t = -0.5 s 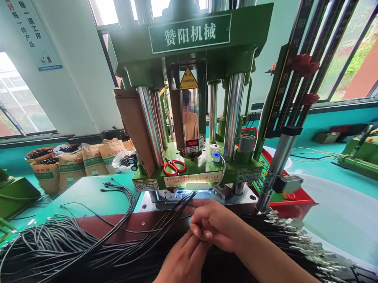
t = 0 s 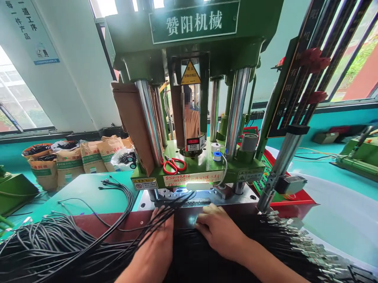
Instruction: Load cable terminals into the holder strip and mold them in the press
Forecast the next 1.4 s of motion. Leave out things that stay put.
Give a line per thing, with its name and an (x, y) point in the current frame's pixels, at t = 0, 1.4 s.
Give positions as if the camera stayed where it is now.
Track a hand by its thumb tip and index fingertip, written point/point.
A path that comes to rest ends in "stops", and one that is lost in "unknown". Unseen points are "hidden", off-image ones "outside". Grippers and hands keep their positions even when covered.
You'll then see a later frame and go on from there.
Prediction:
left hand: (160, 233)/(173, 212) (178, 247)/(177, 243)
right hand: (196, 224)/(198, 231) (196, 244)/(202, 247)

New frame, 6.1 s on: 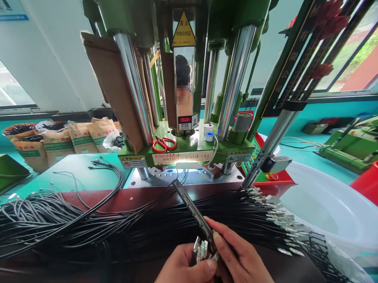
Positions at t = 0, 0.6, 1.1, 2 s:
metal holder strip: (198, 218) (207, 225) (205, 227) (210, 232)
left hand: (220, 261)/(214, 276) (219, 251)/(209, 256) (217, 252)/(211, 264) (217, 244)/(208, 254)
right hand: (214, 236)/(203, 221) (218, 235)/(206, 221) (217, 236)/(205, 224) (222, 238)/(209, 227)

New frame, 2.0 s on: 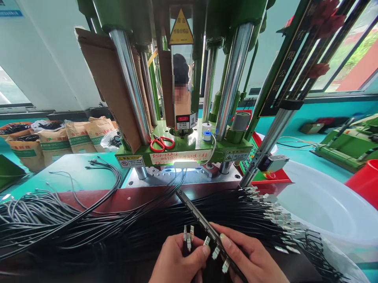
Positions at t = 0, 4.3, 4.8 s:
bunch of black cables with metal terminals: (198, 247) (203, 251) (203, 255)
left hand: (214, 242)/(205, 253) (189, 229)/(190, 249) (189, 231)/(188, 250)

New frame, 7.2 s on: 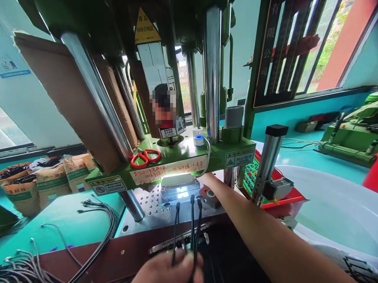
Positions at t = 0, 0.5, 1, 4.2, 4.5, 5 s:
metal holder strip: hidden (177, 212) (176, 223) (170, 216) stops
bunch of black cables with molded ends: (185, 248) hidden hidden (110, 217) stops
bunch of black cables with metal terminals: hidden (194, 266) (194, 266) (190, 226) (188, 223) (188, 222)

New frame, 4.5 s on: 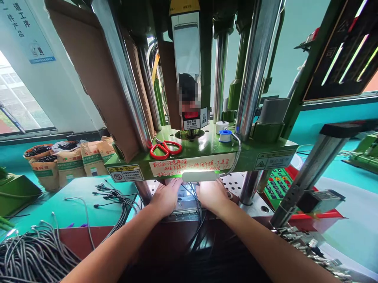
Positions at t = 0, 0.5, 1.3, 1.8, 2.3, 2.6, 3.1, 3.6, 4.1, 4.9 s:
left hand: (176, 193)/(183, 182) (178, 197)/(187, 184) (193, 187)/(197, 186) (193, 191)/(197, 188) (193, 191)/(196, 188) (195, 209)/(195, 195) (183, 240)/(185, 250) (182, 195)/(188, 184) (183, 197)/(189, 183) (184, 191)/(189, 181)
right hand: (197, 185)/(196, 184) (196, 183)/(194, 184) (214, 187)/(208, 188) (205, 184)/(202, 186) (205, 184)/(203, 187) (205, 185)/(203, 189) (205, 186)/(204, 191) (205, 188)/(202, 191) (196, 185)/(197, 182) (193, 187)/(194, 179)

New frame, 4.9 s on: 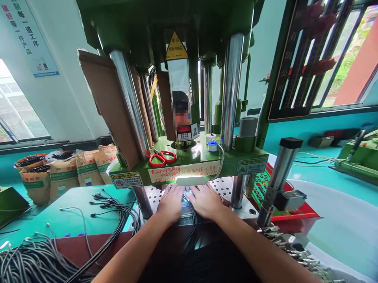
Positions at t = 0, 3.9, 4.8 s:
left hand: (180, 197)/(185, 188) outside (177, 267)/(175, 244)
right hand: (188, 193)/(189, 186) outside (202, 244)/(197, 238)

